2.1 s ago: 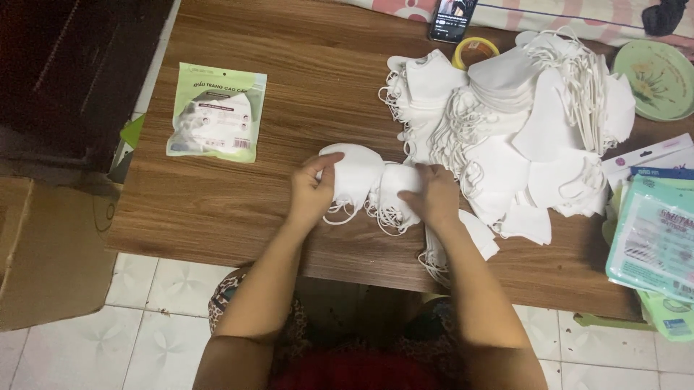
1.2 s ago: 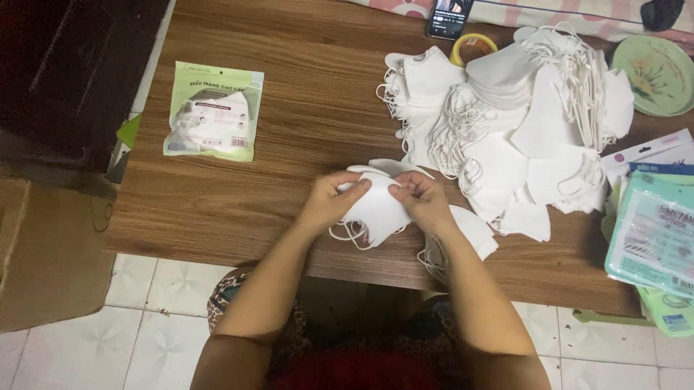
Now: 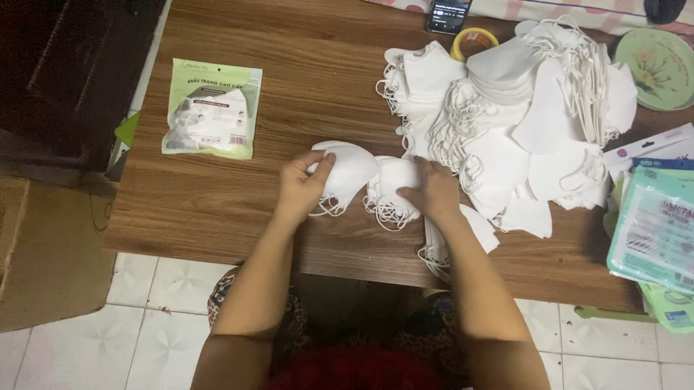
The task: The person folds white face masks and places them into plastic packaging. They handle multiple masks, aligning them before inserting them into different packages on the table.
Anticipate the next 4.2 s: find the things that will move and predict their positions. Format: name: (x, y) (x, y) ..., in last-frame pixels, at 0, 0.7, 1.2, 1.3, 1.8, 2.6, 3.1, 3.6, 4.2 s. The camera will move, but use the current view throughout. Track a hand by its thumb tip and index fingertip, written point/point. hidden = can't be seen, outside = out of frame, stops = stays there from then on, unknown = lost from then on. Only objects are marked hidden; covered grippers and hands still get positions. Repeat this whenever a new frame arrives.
bunch of white face masks: (345, 173) (344, 174) (371, 197) (373, 198) (375, 203) (344, 167) (345, 170) (338, 167) (370, 200)
left hand: (329, 158)/(334, 158) (331, 157)/(333, 157) (353, 172)/(358, 172) (353, 171)/(360, 171) (365, 181)/(369, 180) (323, 152)/(328, 153) (327, 155)/(331, 156) (324, 152)/(328, 153) (358, 174)/(362, 174)
right hand: (399, 193)/(417, 160) (411, 178)/(413, 166) (396, 186)/(400, 183) (394, 187)/(398, 184) (388, 191)/(392, 188) (402, 192)/(416, 157) (401, 196)/(419, 159) (413, 172)/(416, 167) (395, 183)/(398, 184)

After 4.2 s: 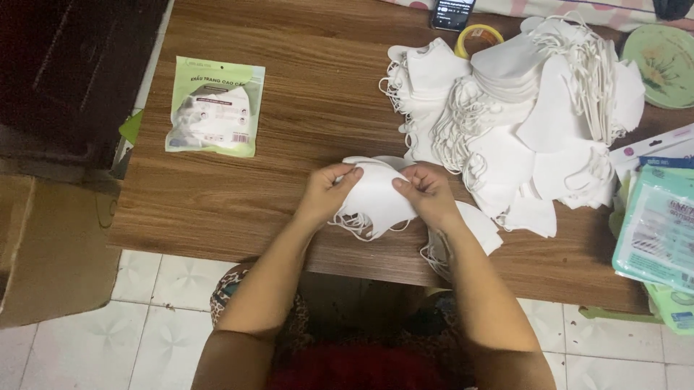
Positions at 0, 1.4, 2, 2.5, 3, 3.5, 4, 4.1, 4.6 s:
bunch of white face masks: (371, 197) (342, 163) (371, 192) (374, 197) (346, 163) (348, 165) (375, 190) (376, 193) (368, 183)
left hand: (358, 172)/(363, 172) (326, 150)/(329, 150) (352, 168)/(355, 166) (365, 178)/(366, 174) (322, 150)/(323, 146) (326, 151)/(325, 150) (354, 168)/(354, 164) (357, 172)/(358, 168) (348, 163)/(346, 157)
right hand: (395, 180)/(399, 182) (411, 179)/(414, 167) (399, 178)/(402, 178) (394, 182)/(396, 181) (404, 193)/(416, 165) (408, 188)/(415, 167) (404, 175)/(406, 175) (399, 178)/(403, 179) (408, 175)/(400, 163)

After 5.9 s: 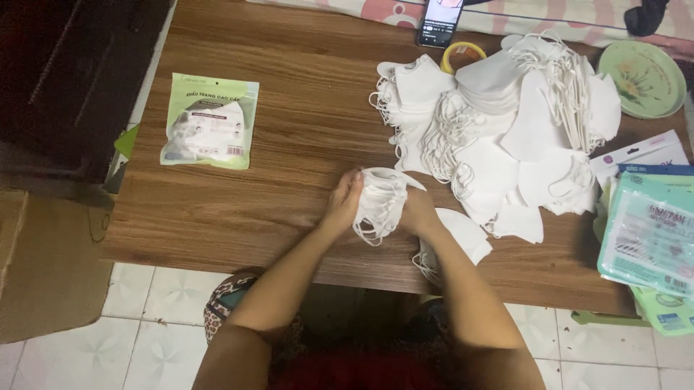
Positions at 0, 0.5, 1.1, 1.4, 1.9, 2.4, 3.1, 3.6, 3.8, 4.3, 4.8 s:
bunch of white face masks: (380, 204) (368, 221) (366, 197) (366, 193) (365, 191) (368, 195) stops
left hand: (360, 173)/(363, 172) (377, 212)/(376, 170) (355, 170)/(353, 176) (344, 166)/(351, 179) (346, 167)/(354, 177) (348, 169)/(354, 177) (347, 169)/(353, 180) stops
right hand: (390, 211)/(392, 201) (378, 235)/(378, 224) (385, 197)/(387, 187) (393, 194)/(385, 181) (392, 194)/(405, 157) (394, 194)/(390, 186) (400, 189)/(396, 178) (393, 195)/(394, 180) (396, 193)/(396, 179) (397, 192)/(395, 179) (394, 188)/(404, 155)

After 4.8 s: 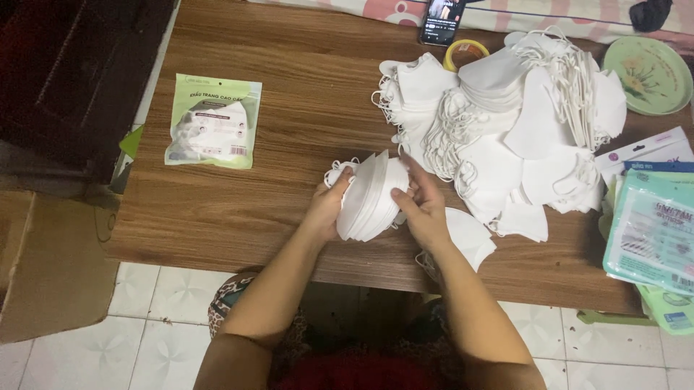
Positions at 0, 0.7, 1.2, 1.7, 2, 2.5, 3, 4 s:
bunch of white face masks: (369, 196) (369, 197) (369, 198) (371, 199) (370, 199) (371, 214) (385, 196) (389, 202)
left hand: (349, 171)/(354, 184) (348, 170)/(354, 180) (350, 169)/(357, 180) (350, 169)/(356, 183) (350, 170)/(355, 183) (375, 203)/(377, 188) (372, 208)/(368, 173) (383, 219)/(379, 195)
right hand: (394, 187)/(403, 154) (391, 195)/(395, 172) (388, 197)/(394, 173) (393, 191)/(395, 170) (392, 193)/(400, 166) (377, 222)/(379, 199) (397, 204)/(405, 196) (393, 215)/(396, 202)

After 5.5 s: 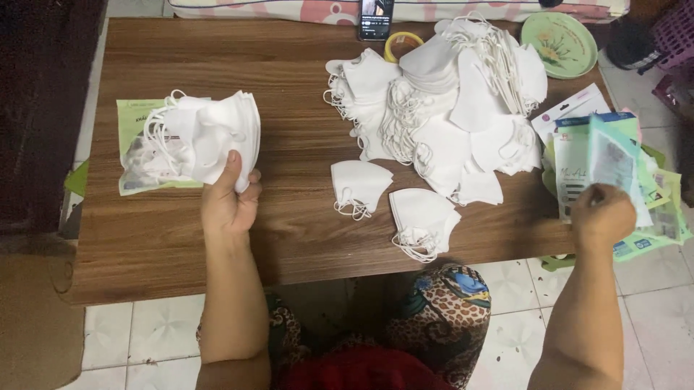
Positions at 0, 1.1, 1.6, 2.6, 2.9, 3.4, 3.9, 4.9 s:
bunch of white face masks: (217, 138) (289, 153) (370, 201) (413, 156) (375, 181) (362, 182) (369, 189) (359, 236)
teal plastic mask package: (616, 168) (336, 204) (335, 192) (320, 194) (303, 193) (302, 176) (314, 174) (363, 228)
left hand: (234, 157)/(231, 141) (288, 170)/(283, 168) (357, 215)/(353, 209) (359, 207)/(337, 184) (334, 203)/(328, 204) (324, 177)/(325, 169) (343, 180)/(341, 178) (364, 216)/(348, 196)
right hand: (591, 191)/(591, 192) (363, 156)/(343, 150) (381, 201)/(377, 173) (410, 161)/(419, 147) (376, 179)/(383, 166) (359, 187)/(362, 180) (353, 192)/(356, 188) (369, 209)/(359, 201)

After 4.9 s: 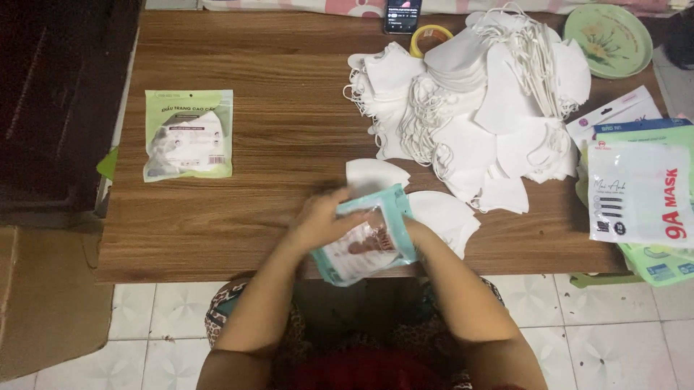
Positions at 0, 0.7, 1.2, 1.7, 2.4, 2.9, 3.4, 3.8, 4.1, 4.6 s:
bunch of white face masks: (360, 243) (355, 192) (360, 211) (331, 184) (279, 137) (274, 134) stops
teal plastic mask package: (362, 235) (360, 180) (363, 200) (330, 177) (280, 135) (275, 132) stops
left hand: (367, 221)/(353, 200) (313, 169)/(324, 172) (339, 184)/(339, 189) (291, 156)/(271, 147) (144, 168)/(125, 162) (204, 156)/(190, 144) (302, 164)/(302, 156) (314, 168)/(314, 160) (316, 171)/(316, 165) (320, 172)/(319, 167)
right hand: (374, 214)/(366, 205) (394, 173)/(401, 161) (380, 189)/(386, 178) (352, 206)/(358, 192) (291, 149)/(313, 134) (374, 174)/(379, 159) (369, 196)/(380, 160) (374, 197)/(385, 167) stops

